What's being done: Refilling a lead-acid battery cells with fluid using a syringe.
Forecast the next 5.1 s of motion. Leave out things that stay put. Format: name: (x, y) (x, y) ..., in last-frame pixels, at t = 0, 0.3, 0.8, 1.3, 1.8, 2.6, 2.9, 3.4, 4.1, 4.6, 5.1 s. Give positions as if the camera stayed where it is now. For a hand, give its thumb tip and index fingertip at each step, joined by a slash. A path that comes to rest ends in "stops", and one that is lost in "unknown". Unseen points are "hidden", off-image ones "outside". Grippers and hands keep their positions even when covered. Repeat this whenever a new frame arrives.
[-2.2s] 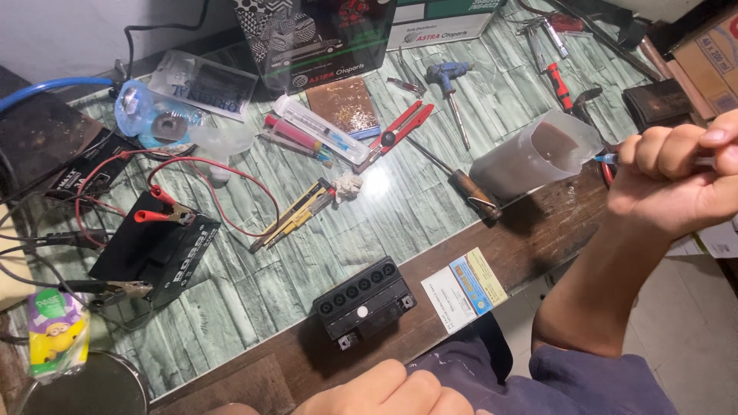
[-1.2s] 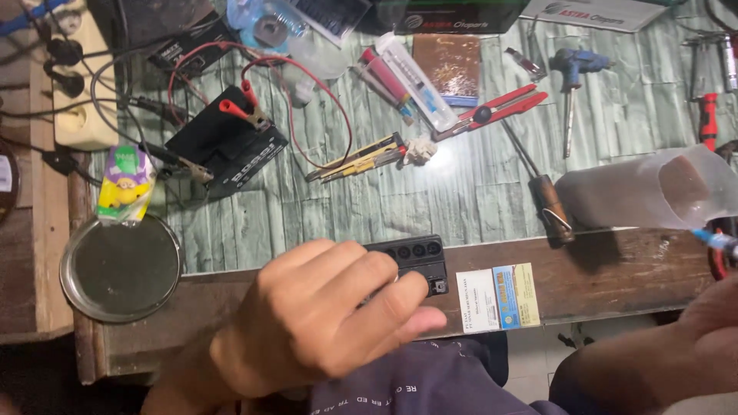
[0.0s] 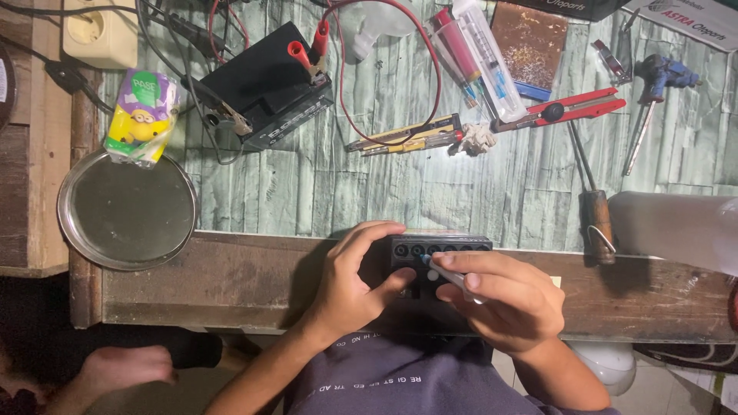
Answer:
clear syringe with white plunger and blue needle hub: (454, 279) (439, 277) (444, 278) (440, 277) (441, 275) (441, 277) (446, 277) (447, 278) (446, 280) (435, 277) (426, 269)
left hand: (412, 272)/(400, 229) (423, 271)/(418, 238) (427, 269)/(421, 251) (427, 267)/(429, 250) (420, 267)/(427, 251) (419, 263)/(422, 254) (421, 263)/(425, 250) (422, 261)/(423, 246) (420, 260)/(426, 245) (416, 260)/(424, 241) (419, 263)/(425, 238)
right hand: (439, 288)/(474, 271) (425, 285)/(450, 272) (437, 299)/(451, 259) (445, 301)/(439, 273) (448, 297)/(441, 274) (462, 312)/(447, 286) (480, 321)/(455, 288) (489, 328)/(462, 292) (482, 335)/(463, 294) (460, 366)/(460, 305) outside

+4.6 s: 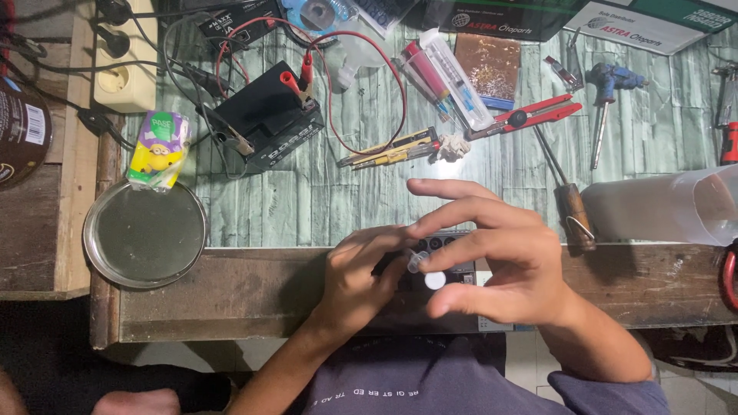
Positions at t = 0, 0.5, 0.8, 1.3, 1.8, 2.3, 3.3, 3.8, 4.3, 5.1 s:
clear syringe with white plunger and blue needle hub: (422, 267) (415, 262) (414, 261) (414, 262) (424, 261) (424, 261) (431, 230) (431, 239) (425, 239) (432, 237)
left hand: (405, 256)/(408, 235) (408, 259)/(409, 234) (409, 257)/(409, 233) (411, 265)/(410, 241) (420, 295)/(404, 227) (380, 288)/(395, 204) (401, 252)/(410, 201) (449, 261)/(440, 240) (444, 248)/(439, 237) (458, 257)/(452, 243)
right hand: (435, 315)/(430, 264) outside outside (469, 400)/(450, 326) (481, 313)/(426, 222) (493, 281)/(421, 231) (420, 253)/(416, 229) (418, 235)/(417, 228) (412, 237)/(417, 227) (411, 236)/(411, 225)

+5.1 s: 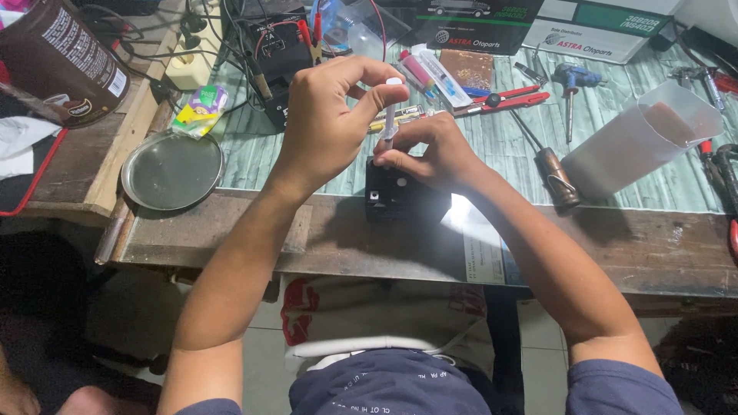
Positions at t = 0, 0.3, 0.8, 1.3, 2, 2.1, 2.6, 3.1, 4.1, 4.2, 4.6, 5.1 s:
clear syringe with white plunger and blue needle hub: (390, 119) (390, 119) (391, 121) (392, 127) (388, 137) (389, 133) (388, 133) (390, 130) (394, 127) (397, 131) (398, 149) (398, 149)
left hand: (401, 87)/(397, 81) (400, 86)/(397, 82) (394, 87)/(400, 80) (393, 98)/(409, 87) (406, 122)/(398, 96) (407, 123)/(399, 94) (399, 109)/(373, 94) (400, 97)/(364, 93) (403, 100)/(362, 82) (399, 109)/(366, 85) (380, 129)/(370, 133) (390, 154)/(381, 166)
right hand: (380, 162)/(381, 155) (382, 161)/(381, 154) (381, 161)/(382, 152) (383, 160)/(382, 152) (384, 159)/(383, 152) (384, 159)/(383, 152) (385, 157)/(392, 154) (385, 158)/(388, 156) (389, 159)/(388, 156) (391, 161)/(392, 157) (477, 94)/(403, 125) (456, 122)/(411, 106)

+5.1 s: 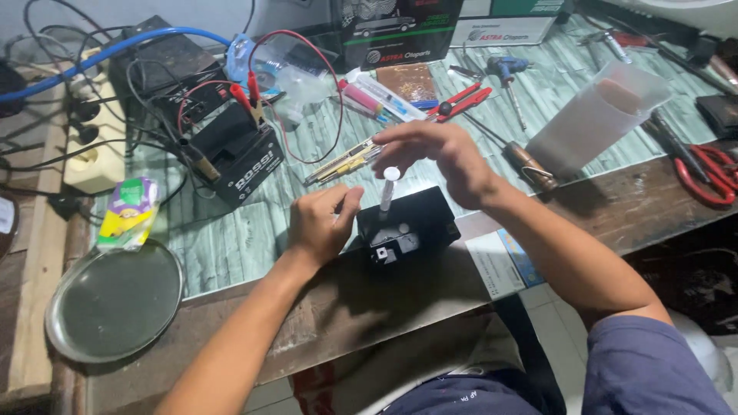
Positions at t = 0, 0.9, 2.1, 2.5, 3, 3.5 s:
clear syringe with white plunger and blue needle hub: (387, 194) (630, 40) (647, 38) (638, 35) hidden hidden
right hand: (446, 153)/(379, 142) outside/(621, 67) outside/(674, 46) outside/(670, 46) outside/(647, 25) outside/(643, 12)

